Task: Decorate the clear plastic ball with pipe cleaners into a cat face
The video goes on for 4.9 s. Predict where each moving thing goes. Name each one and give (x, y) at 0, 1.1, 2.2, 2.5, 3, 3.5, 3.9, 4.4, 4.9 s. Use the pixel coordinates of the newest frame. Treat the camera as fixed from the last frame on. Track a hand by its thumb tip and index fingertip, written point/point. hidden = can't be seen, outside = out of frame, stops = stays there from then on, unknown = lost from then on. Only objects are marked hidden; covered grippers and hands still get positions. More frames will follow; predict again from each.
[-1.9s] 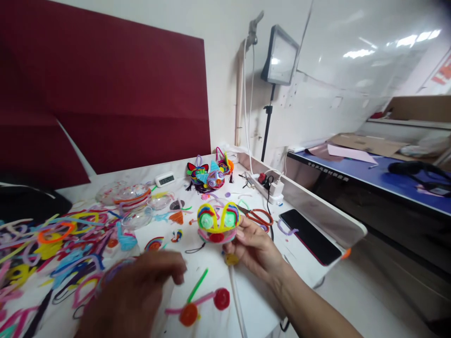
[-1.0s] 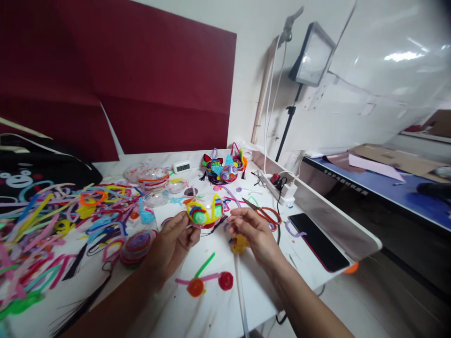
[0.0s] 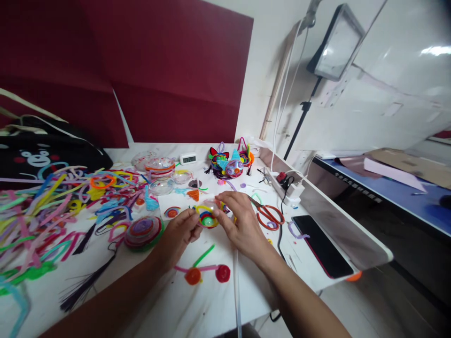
clear plastic ball with yellow and green pipe-cleaner face: (208, 216) (204, 219) (211, 219) (209, 217) (205, 220) (204, 215) (196, 204) (188, 187) (178, 186)
left hand: (200, 213)/(195, 223) (199, 216)/(195, 225) (200, 218)/(195, 223) (200, 216)/(196, 222) (201, 218)/(194, 224) (195, 213)/(188, 218) (181, 204)/(181, 208) (169, 184)/(176, 181) (161, 189)/(167, 184)
right hand: (215, 211)/(211, 200) (207, 212)/(209, 203) (219, 214)/(219, 207) (217, 211)/(218, 206) (203, 218)/(209, 207) (218, 202)/(219, 196) (241, 245)/(237, 238) (248, 273)/(241, 270) (250, 275)/(241, 277)

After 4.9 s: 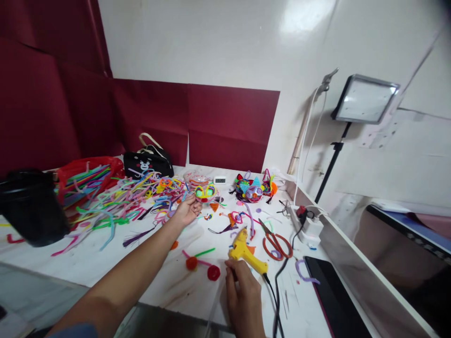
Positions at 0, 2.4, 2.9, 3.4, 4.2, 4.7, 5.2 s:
clear plastic ball with yellow and green pipe-cleaner face: (205, 193) (211, 193) (212, 192) (219, 193) (226, 210) stops
left hand: (194, 192)/(199, 191) (204, 195)/(203, 198) (206, 195)/(206, 197) (210, 195)/(210, 198) (215, 207)/(218, 211) stops

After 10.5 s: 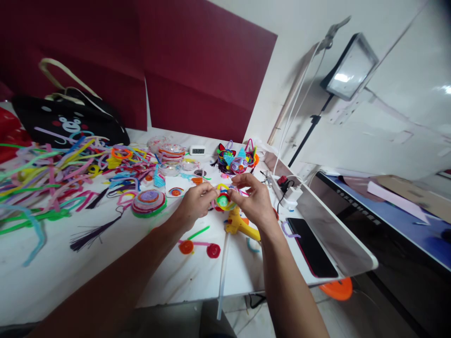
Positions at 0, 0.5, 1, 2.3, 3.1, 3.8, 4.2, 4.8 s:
clear plastic ball with yellow and green pipe-cleaner face: (223, 197) (223, 198) (223, 198) (221, 191) (207, 200) (201, 204) (205, 206) (207, 208)
right hand: (231, 191)/(232, 182) (228, 192)/(232, 183) (227, 190)/(232, 183) (243, 214)/(242, 210) (245, 240)/(243, 237) (249, 246)/(245, 240) stops

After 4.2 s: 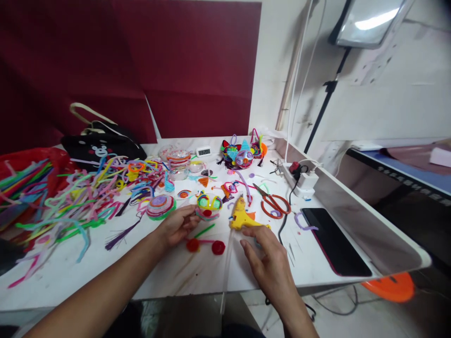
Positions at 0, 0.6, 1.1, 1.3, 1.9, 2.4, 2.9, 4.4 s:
left hand: (199, 209)/(195, 209) (200, 207)/(200, 206) (200, 205)/(198, 213) (200, 208)/(199, 211) (179, 225)/(180, 225) (233, 201)/(230, 203) (234, 186)/(233, 191) (204, 244)/(207, 249)
right hand: (247, 242)/(243, 235) (247, 241)/(243, 236) (244, 245)/(239, 241) (241, 250)/(236, 246) (243, 257)/(232, 252) (243, 256)/(233, 254) (245, 253)/(237, 250) (211, 249)/(208, 252)

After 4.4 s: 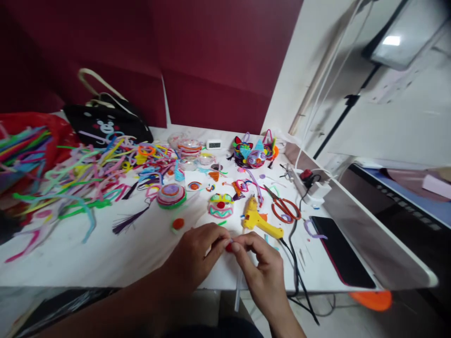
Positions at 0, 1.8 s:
left hand: (227, 239)/(230, 244) (228, 275)/(226, 277)

